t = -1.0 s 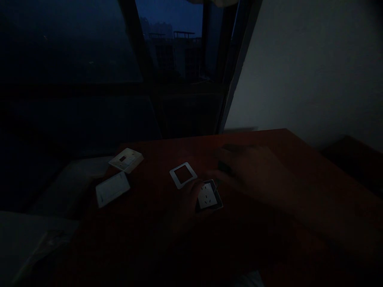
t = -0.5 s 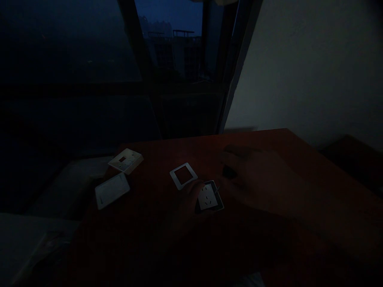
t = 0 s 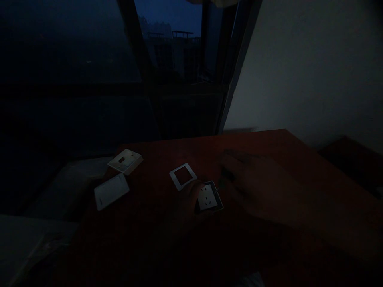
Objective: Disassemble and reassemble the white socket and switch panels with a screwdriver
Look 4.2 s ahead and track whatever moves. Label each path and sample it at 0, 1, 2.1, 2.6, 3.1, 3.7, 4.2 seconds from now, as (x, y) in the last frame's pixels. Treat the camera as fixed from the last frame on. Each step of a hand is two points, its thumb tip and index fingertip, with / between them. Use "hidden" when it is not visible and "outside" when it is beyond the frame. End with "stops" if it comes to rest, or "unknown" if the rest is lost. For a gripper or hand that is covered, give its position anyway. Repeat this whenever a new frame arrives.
green-handled screwdriver: (224, 177) (228, 175) (225, 168) (226, 173) stops
right hand: (226, 177)/(220, 170) (229, 173)/(228, 167) (225, 164)/(221, 157) (226, 169)/(220, 160) (223, 166)/(224, 161) (225, 172)/(222, 163) (225, 169)/(222, 163)

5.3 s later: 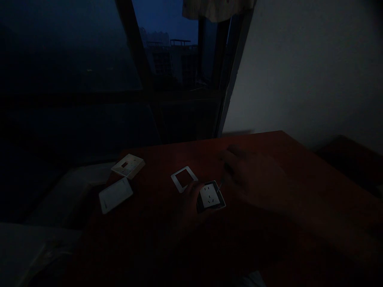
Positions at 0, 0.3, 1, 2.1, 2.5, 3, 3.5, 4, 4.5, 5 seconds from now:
green-handled screwdriver: (226, 175) (226, 175) (226, 174) (234, 172) (227, 177) stops
left hand: (212, 210)/(207, 184) (214, 210)/(207, 185) (213, 210)/(207, 184) (184, 200)/(185, 186) (155, 209)/(161, 206) (170, 200)/(173, 200) (196, 197)/(202, 193) (198, 198)/(201, 198) (201, 196)/(204, 199) (199, 198)/(203, 198)
right hand: (225, 171)/(223, 166) (223, 166)/(227, 164) (229, 174)/(226, 170) (241, 170)/(235, 173) (235, 177)/(230, 183) stops

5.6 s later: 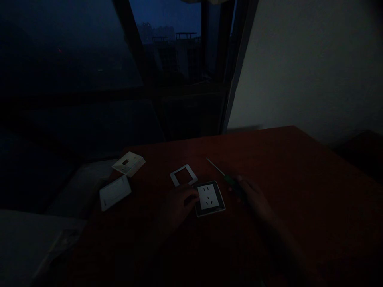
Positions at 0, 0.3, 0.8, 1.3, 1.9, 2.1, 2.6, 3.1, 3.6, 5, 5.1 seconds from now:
green-handled screwdriver: (228, 179) (228, 179) (227, 179) (228, 179) (229, 178) (231, 177) (228, 176) (220, 181) (205, 184) (198, 176) (198, 176)
left hand: (197, 198)/(200, 198) (198, 197)/(201, 198) (198, 196)/(200, 198) (197, 196)/(199, 198) (197, 197)/(197, 192) (199, 198)/(198, 188) (209, 218)/(202, 183) (210, 218)/(203, 183) (209, 216)/(203, 183) (207, 219)/(200, 181) (207, 219)/(200, 182)
right hand: (239, 177)/(231, 183) (239, 177)/(231, 184) (238, 177)/(231, 184) (237, 177)/(231, 182) (235, 185)/(232, 178) (239, 186)/(235, 176) (231, 173)/(230, 168) (222, 177)/(221, 174) (202, 185)/(200, 178) (195, 176)/(195, 168) (195, 177)/(195, 170)

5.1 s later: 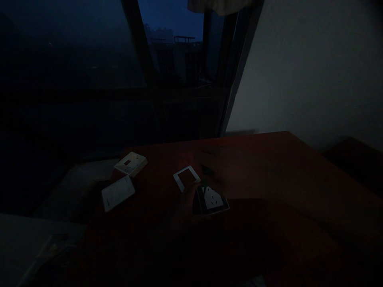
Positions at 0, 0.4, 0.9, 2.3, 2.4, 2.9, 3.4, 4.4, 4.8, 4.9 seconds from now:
left hand: (210, 219)/(202, 183) (210, 217)/(202, 181) (210, 217)/(203, 182) (208, 211)/(202, 181) stops
right hand: (204, 175)/(203, 169) (204, 178)/(205, 173) (205, 171)/(206, 168) (202, 172)/(203, 167) (203, 169)/(207, 166) (202, 169)/(201, 163) (202, 175)/(197, 167) (198, 168)/(200, 159) (198, 166)/(202, 164) (200, 168)/(201, 164)

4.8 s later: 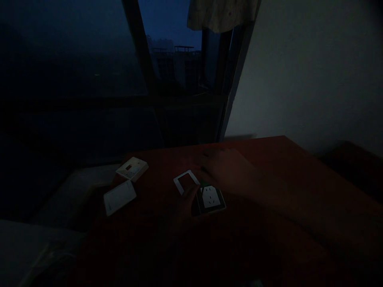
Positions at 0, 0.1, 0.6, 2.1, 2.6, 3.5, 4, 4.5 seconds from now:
green-handled screwdriver: (205, 179) (204, 177) (203, 177) (201, 181) (203, 180) (204, 178) (206, 177) (219, 173)
right hand: (198, 170)/(201, 168) (199, 172)/(200, 168) (198, 174)/(197, 167) (199, 181)/(195, 177) (199, 178)/(199, 173) (204, 178)/(200, 172) (204, 177)/(203, 170) (218, 164)/(224, 167)

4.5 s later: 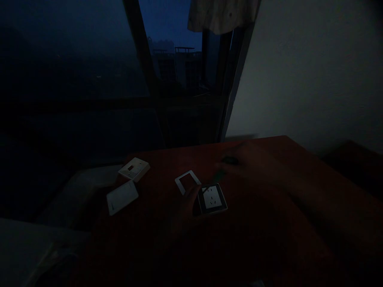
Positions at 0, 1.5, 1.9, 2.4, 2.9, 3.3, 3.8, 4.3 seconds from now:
green-handled screwdriver: (220, 173) (228, 182) (227, 183) (226, 183) (224, 183) (223, 186) (225, 193) (249, 177)
white five-hole socket panel: (212, 198) (212, 196) (212, 196) (211, 198) (211, 197) (211, 196) (209, 195) (233, 181)
white square socket cover frame: (188, 183) (214, 194) (214, 196) (213, 196) (213, 196) (213, 195) (211, 194) (236, 180)
left hand: (209, 215)/(203, 185) (210, 211)/(215, 207) (201, 203)/(203, 190) (205, 208)/(199, 184) (205, 209)/(200, 185) (205, 206)/(199, 184) (206, 212)/(198, 184) (233, 196)/(226, 171)
right hand: (220, 164)/(226, 167) (221, 186)/(222, 192) (220, 187)/(220, 190) (220, 189)/(220, 190) (220, 189)/(221, 189) (220, 189)/(219, 190) (221, 195)/(220, 196) (243, 181)/(243, 186)

